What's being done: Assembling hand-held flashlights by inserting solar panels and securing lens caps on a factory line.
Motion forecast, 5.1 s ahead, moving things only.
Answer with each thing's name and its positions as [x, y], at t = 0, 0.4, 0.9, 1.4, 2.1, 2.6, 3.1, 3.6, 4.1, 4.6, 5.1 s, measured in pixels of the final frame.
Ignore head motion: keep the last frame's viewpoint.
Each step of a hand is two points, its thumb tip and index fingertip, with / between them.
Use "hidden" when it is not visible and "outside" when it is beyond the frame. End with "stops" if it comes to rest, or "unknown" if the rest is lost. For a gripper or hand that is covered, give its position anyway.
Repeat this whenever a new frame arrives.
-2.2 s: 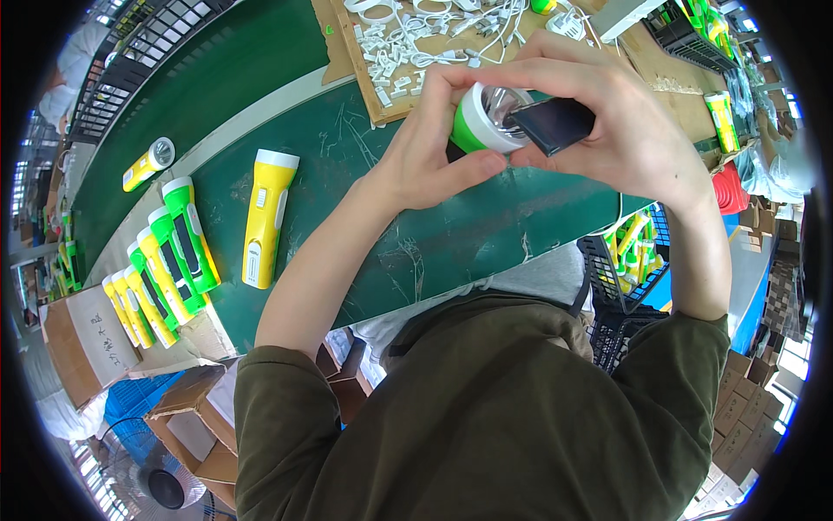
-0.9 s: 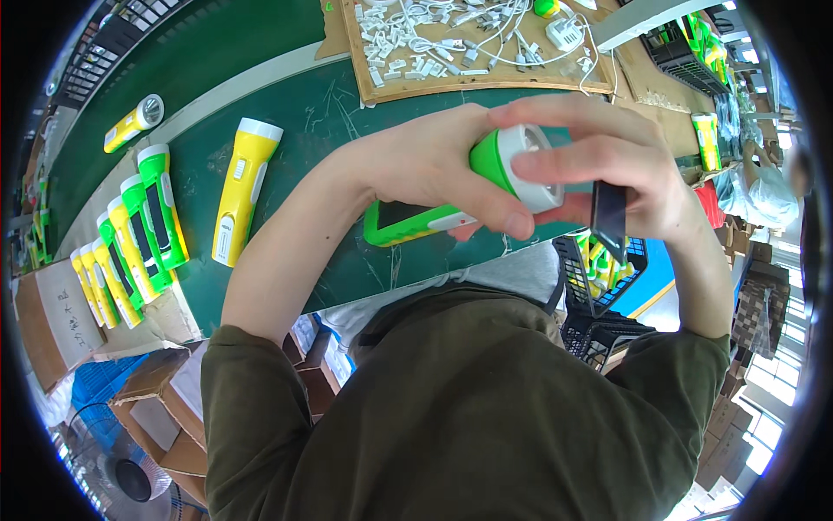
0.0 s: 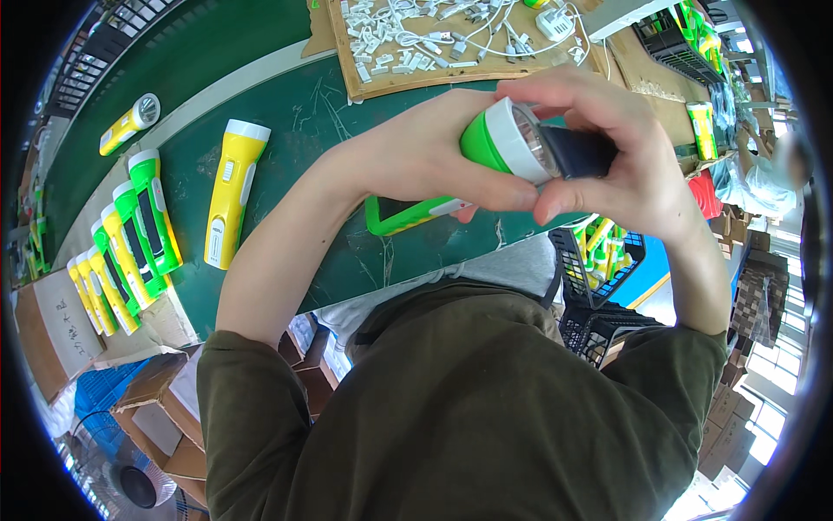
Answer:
green and yellow flashlight: [462, 176] [456, 200] [452, 182] [466, 150] [470, 134] [473, 144] [463, 133] [472, 134] [459, 130] [461, 135] [470, 120]
white lens cap ring: [523, 141] [524, 159] [501, 145] [509, 138] [521, 133] [521, 133] [521, 133] [579, 137] [508, 121] [494, 130] [485, 109]
black rectangular solar panel: [579, 152] [590, 166] [572, 179] [571, 167] [574, 180] [546, 198] [560, 167] [640, 189] [593, 214] [582, 204] [585, 192]
left hand: [524, 214]/[531, 159] [518, 241]/[533, 185] [510, 190]/[521, 168] [496, 220]/[521, 116] [486, 182]/[473, 83] [489, 207]/[491, 106] [493, 177]/[477, 92] [502, 182]/[484, 95] [509, 180]/[485, 85] [508, 189]/[487, 66] [496, 165]/[499, 63]
right hand: [544, 235]/[514, 93] [538, 222]/[502, 109] [530, 203]/[514, 129] [517, 192]/[529, 125] [523, 165]/[547, 122] [484, 190]/[514, 134] [516, 172]/[550, 152] [556, 183]/[611, 177] [516, 184]/[590, 172] [513, 197]/[585, 169] [512, 201]/[586, 162]

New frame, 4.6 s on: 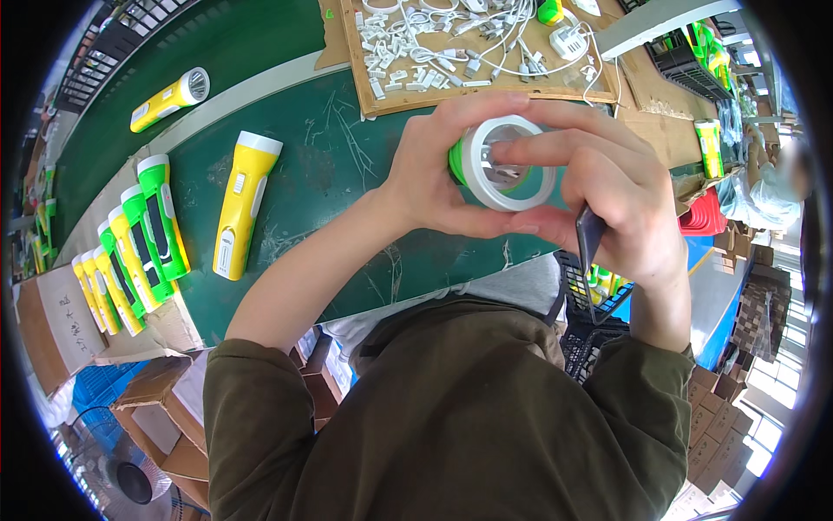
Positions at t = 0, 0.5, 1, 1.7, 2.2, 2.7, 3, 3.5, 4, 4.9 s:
green and yellow flashlight: [474, 162] [484, 147] [485, 146] [480, 150] [484, 151] [482, 147] [486, 143] [472, 145] [482, 135] [487, 140]
white lens cap ring: [509, 163] [501, 142] [504, 142] [501, 147] [499, 148] [501, 141] [505, 136] stops
black rectangular solar panel: [590, 237] [592, 224] [588, 224] [576, 235] [575, 239] [583, 229] [588, 220] [595, 219] [590, 210] [580, 204]
left hand: [517, 214]/[503, 94] [507, 192]/[515, 92] [510, 199]/[501, 96] [502, 202]/[512, 104] [508, 207]/[510, 99] [525, 194]/[497, 100] [505, 212]/[493, 84] [509, 201]/[528, 93] [494, 196]/[511, 82] [479, 196]/[499, 80]
right hand: [523, 226]/[595, 203] [522, 230]/[596, 195] [519, 217]/[593, 195] [515, 233]/[585, 204] [502, 236]/[580, 207] [500, 226]/[580, 200] [501, 195]/[581, 189] [516, 171]/[581, 180] [522, 165]/[579, 182] [522, 180]/[567, 172]

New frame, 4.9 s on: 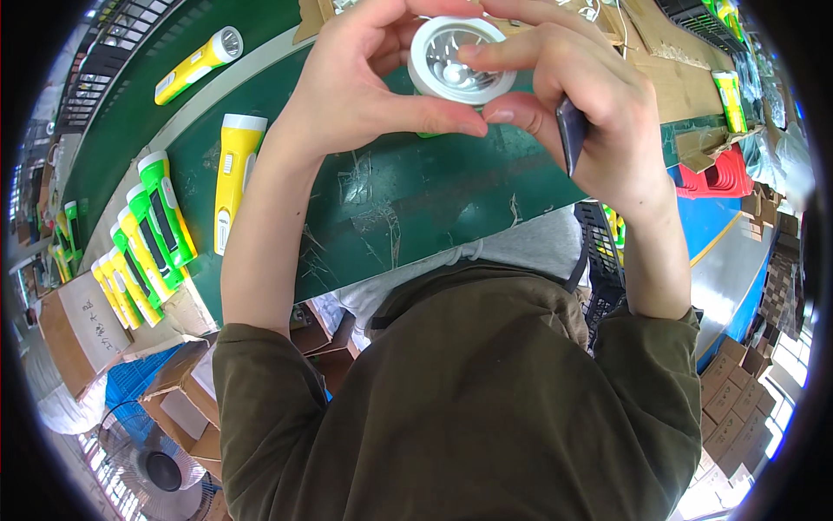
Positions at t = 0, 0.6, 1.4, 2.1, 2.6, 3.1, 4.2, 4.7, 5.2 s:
green and yellow flashlight: [453, 76] [446, 73] [451, 76] [453, 73] [445, 96] [461, 103] [481, 107] [488, 115] [477, 108]
white lens cap ring: [462, 60] [463, 63] [468, 64] [468, 62] [479, 75] [503, 75] [506, 81] [518, 101] [501, 84]
black rectangular solar panel: [571, 134] [586, 134] [578, 147] [581, 129] [588, 80] [619, 68] [561, 38] [537, 40] [564, 57]
left hand: [459, 141]/[462, 15] [469, 128]/[486, 17] [450, 128]/[464, 26] [446, 134]/[467, 44] [463, 117]/[473, 70] [495, 128]/[493, 47] [499, 123]/[506, 67] stops
right hand: [497, 112]/[549, 97] [494, 114]/[575, 110] [504, 136]/[571, 109] [496, 134]/[580, 101] [499, 122]/[579, 81] [519, 114]/[590, 75] [493, 117]/[556, 66] [503, 87]/[553, 57] [503, 126]/[527, 56]

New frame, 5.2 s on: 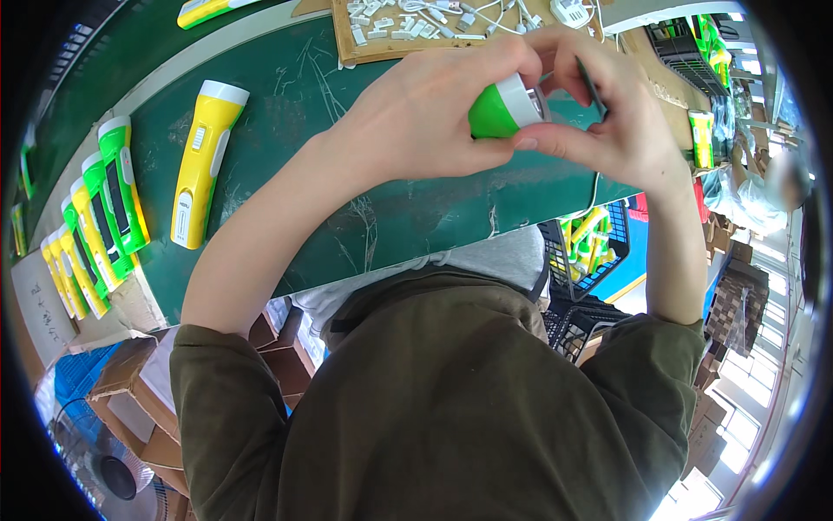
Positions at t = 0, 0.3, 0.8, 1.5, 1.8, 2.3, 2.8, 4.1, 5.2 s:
green and yellow flashlight: [487, 117] [489, 115] [454, 127] [428, 146] [448, 105] [460, 112] [461, 192] [422, 148] [448, 143]
white lens cap ring: [523, 100] [512, 94] [498, 82] [473, 63] [484, 59] [488, 102] [529, 140] [499, 77] [499, 94]
black rectangular solar panel: [591, 89] [545, 58] [512, 60] [545, 69] [559, 63] [562, 110] [640, 118] [532, 40] [622, 152]
left hand: [509, 137]/[527, 85] [503, 127]/[513, 58] [502, 139]/[483, 36] [486, 113]/[476, 43] [507, 126]/[468, 21] [496, 173]/[477, 46] [492, 232]/[507, 200] [505, 146]/[470, 49] [529, 143]/[534, 109]
right hand: [522, 142]/[551, 78] [499, 104]/[538, 59] [472, 108]/[500, 49] [502, 71]/[511, 84] [482, 91]/[536, 77] [463, 141]/[551, 95] [543, 186]/[610, 121] [483, 59]/[507, 47] [532, 164]/[605, 136]

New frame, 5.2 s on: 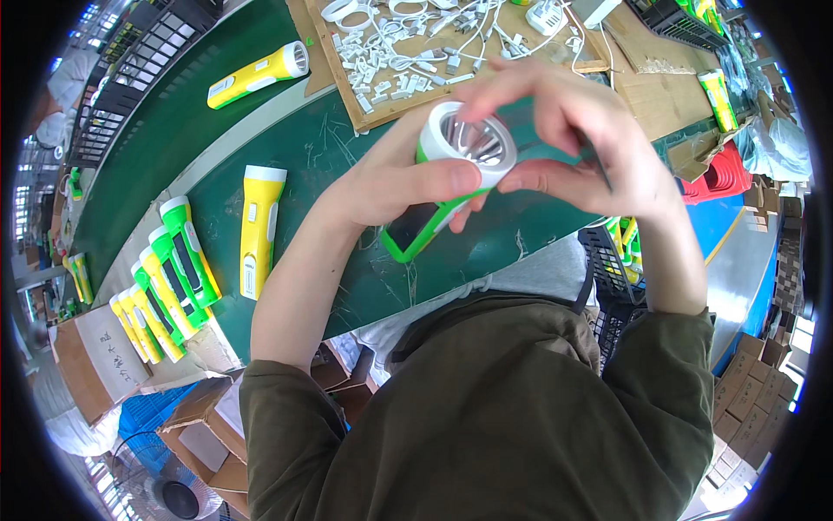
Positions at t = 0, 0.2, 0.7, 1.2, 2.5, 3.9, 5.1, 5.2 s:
green and yellow flashlight: [436, 195] [433, 164] [448, 154] [447, 151] [445, 230] [447, 145] [453, 140] [438, 142]
white lens cap ring: [470, 142] [462, 131] [459, 144] [455, 143] [506, 167] hidden [521, 143] [477, 137]
black rectangular solar panel: [594, 159] [586, 196] [563, 222] [558, 226] [620, 138] [542, 253] [610, 209] [573, 219]
left hand: [486, 185]/[514, 140] [489, 191]/[485, 102] [482, 216]/[465, 108] [493, 205]/[448, 107] [533, 242]/[524, 218] [460, 173]/[471, 108] [439, 147]/[467, 103] [438, 146]/[461, 97]
right hand: [516, 194]/[570, 150] [499, 209]/[564, 169] [481, 234]/[545, 191] [470, 207]/[547, 188] [556, 204]/[589, 153] [490, 178]/[535, 197] [513, 186]/[586, 178] [493, 190]/[567, 176]

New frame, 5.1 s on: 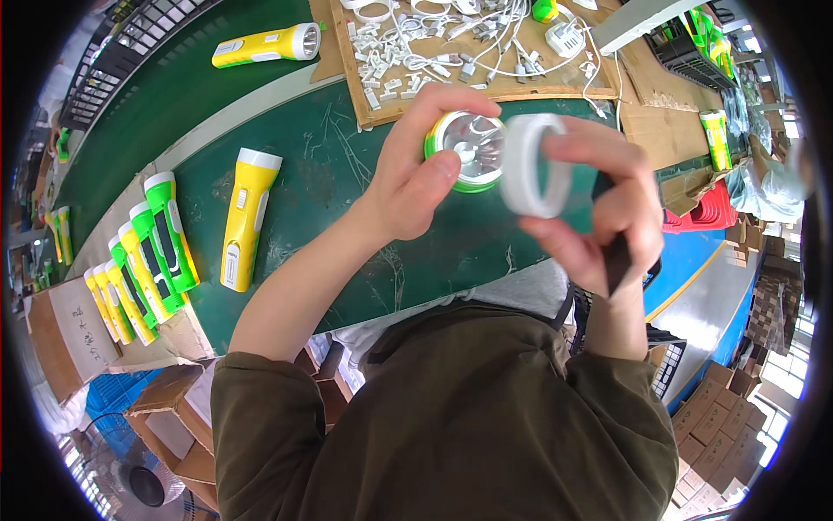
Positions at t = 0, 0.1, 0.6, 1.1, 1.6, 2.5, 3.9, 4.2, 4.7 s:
green and yellow flashlight: [465, 151] [450, 151] [450, 151] [459, 148] [463, 151] [468, 153] [466, 152] [484, 151] [475, 171]
white lens cap ring: [535, 165] [494, 153] [489, 141] [479, 137] [476, 144] [478, 150] [490, 136] [508, 129] [511, 147]
black rectangular solar panel: [612, 241] [577, 246] [559, 235] [566, 227] [563, 235] [589, 234] [602, 199] [602, 135] [598, 144]
left hand: [452, 157]/[483, 116] [452, 156]/[478, 108] [463, 191]/[479, 92] [494, 194]/[464, 85] [486, 207]/[470, 107] [492, 207]/[486, 102] [513, 205]/[489, 89] [522, 201]/[498, 74] [521, 203]/[510, 103]
right hand: [520, 206]/[593, 208] [500, 207]/[577, 205] [493, 197]/[564, 192] [490, 220]/[571, 194] [480, 209]/[564, 193] [504, 191]/[579, 197] [501, 186]/[576, 181] [519, 163]/[585, 136] [526, 181]/[582, 141]

